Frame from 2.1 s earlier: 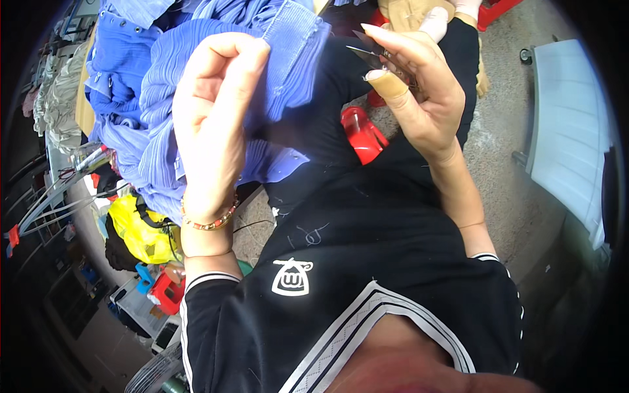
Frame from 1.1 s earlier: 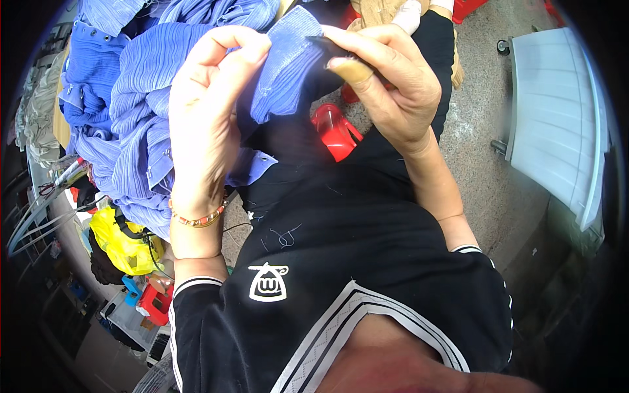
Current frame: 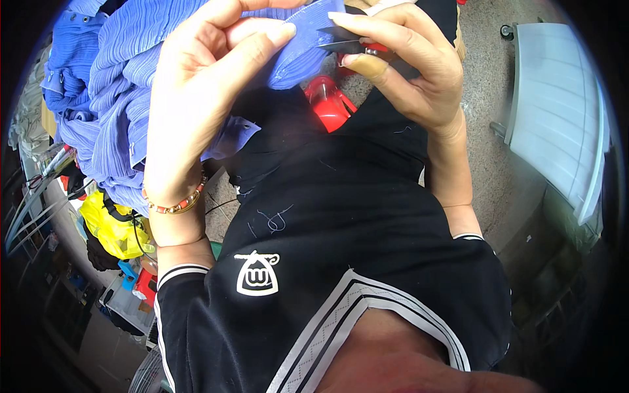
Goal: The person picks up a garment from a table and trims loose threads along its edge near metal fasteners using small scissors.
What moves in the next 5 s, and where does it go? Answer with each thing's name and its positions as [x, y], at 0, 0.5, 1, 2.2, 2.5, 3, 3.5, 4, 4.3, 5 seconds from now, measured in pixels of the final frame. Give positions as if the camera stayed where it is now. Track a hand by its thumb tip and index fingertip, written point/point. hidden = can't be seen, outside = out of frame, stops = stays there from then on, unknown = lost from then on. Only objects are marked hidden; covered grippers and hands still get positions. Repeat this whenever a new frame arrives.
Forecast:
blue pleated garment: [152, 69] [150, 71] [148, 74] [126, 78] [130, 70] [133, 69] [128, 83] [118, 107] [129, 79] [195, 102]
small thread scissors: [359, 46] [357, 47] [354, 50] [351, 26] [336, 38] [339, 43] [321, 40] [365, 2] outside outside
left hand: [283, 29]/[293, 3] [286, 31]/[291, 0] [283, 31]/[294, 4] [228, 47]/[221, 24] [228, 44]/[219, 21] [235, 43]/[226, 19] [234, 48]/[233, 23] [219, 70]/[224, 34] [206, 90]/[209, 71] [191, 79]/[198, 56]
right hand: [347, 64]/[340, 12] [354, 62]/[340, 17] [348, 62]/[333, 23] [325, 42]/outside [317, 59]/[313, 12] [322, 61]/[315, 19] [316, 42]/[304, 11] [298, 12]/[305, 9] outside outside

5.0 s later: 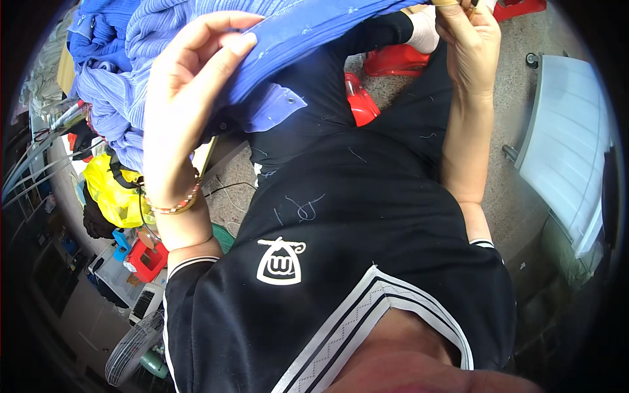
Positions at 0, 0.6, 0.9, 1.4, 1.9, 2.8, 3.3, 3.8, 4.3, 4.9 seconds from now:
blue pleated garment: [246, 64] [164, 47] [165, 40] [160, 43] [161, 45] [227, 57] [166, 81] [172, 86] [171, 94] [174, 96]
small thread scissors: [470, 5] [426, 4] [398, 7] [344, 19] [319, 16] [333, 12] [313, 40] [306, 43] [304, 44] [299, 45]
left hand: [249, 39]/[258, 19] [276, 44]/[273, 15] [272, 34]/[270, 22] [254, 19]/[243, 16] [260, 25]/[246, 20] [215, 52]/[211, 43] [263, 62]/[248, 50] [263, 68]/[254, 51] [264, 67]/[259, 53] [265, 63]/[257, 54]
right hand: outside outside outside [330, 30]/outside [304, 24]/outside [318, 30]/outside [314, 59]/[278, 21] [316, 60]/[285, 21] [308, 59]/[282, 23] [305, 57]/[279, 26]

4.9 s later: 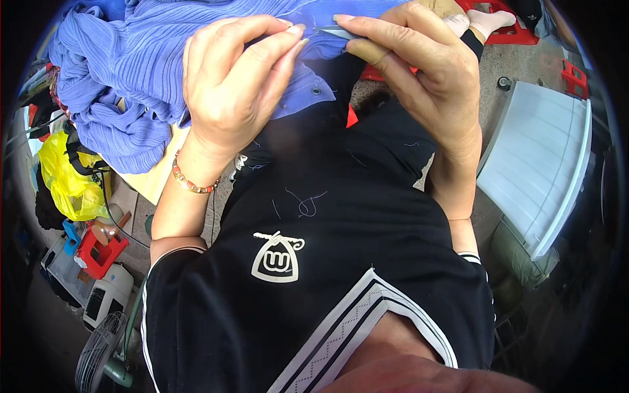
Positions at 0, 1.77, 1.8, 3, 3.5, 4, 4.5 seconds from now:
small thread scissors: [358, 37] [349, 51] [349, 52] [346, 50] [342, 54] [344, 57] [327, 53]
left hand: [290, 45]/[293, 31] [279, 45]/[275, 34] [279, 45]/[274, 36] unknown
right hand: [357, 51]/[346, 11] [340, 64]/[338, 26] [340, 66]/[338, 28] [333, 60]/[335, 25] [335, 66]/[331, 31] [334, 66]/[332, 33] [323, 63]/[322, 35]

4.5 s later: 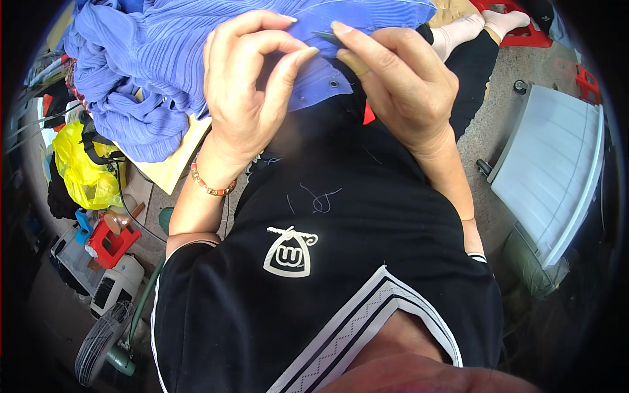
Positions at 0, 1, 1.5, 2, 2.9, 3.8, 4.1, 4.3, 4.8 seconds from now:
blue pleated garment: [192, 57] outside outside outside outside outside outside outside outside
small thread scissors: [346, 46] [538, 52] [489, 30] [407, 15] [420, 17] [413, 18] [409, 15] [404, 12] [413, 2]
left hand: [304, 54]/[292, 43] outside outside [338, 2]/outside outside outside outside outside [318, 49]/outside
right hand: [342, 56]/[341, 28] [523, 31]/[522, 30] outside [388, 28]/outside [407, 27]/outside [403, 27]/outside [398, 32]/outside [395, 27]/outside [382, 5]/outside

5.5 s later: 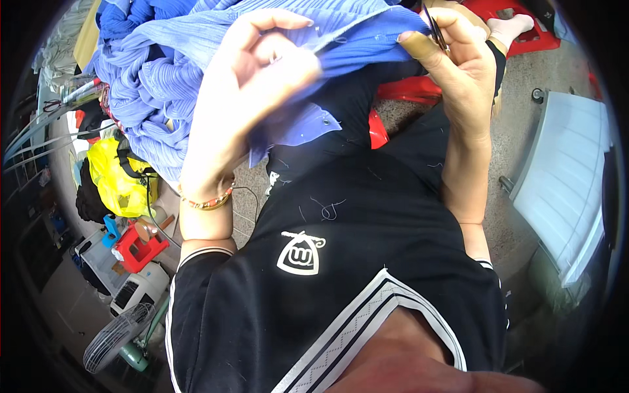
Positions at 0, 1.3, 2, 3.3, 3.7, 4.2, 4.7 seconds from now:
blue pleated garment: [211, 54] [267, 85] [246, 92] [248, 104] [257, 86] [249, 88] [233, 111]
small thread scissors: [437, 34] [472, 19] [395, 51] [290, 75] [395, 35] hidden hidden
left hand: [307, 60]/[310, 31] [257, 69]/[262, 43] [231, 74]/[230, 45] [236, 73]/[234, 43] [210, 73]/[199, 46] [237, 80]/[234, 69] unknown
right hand: [404, 44]/[407, 19] [466, 24]/[468, 12] [369, 64]/[363, 23] [302, 90]/[273, 64] [354, 55]/outside unknown

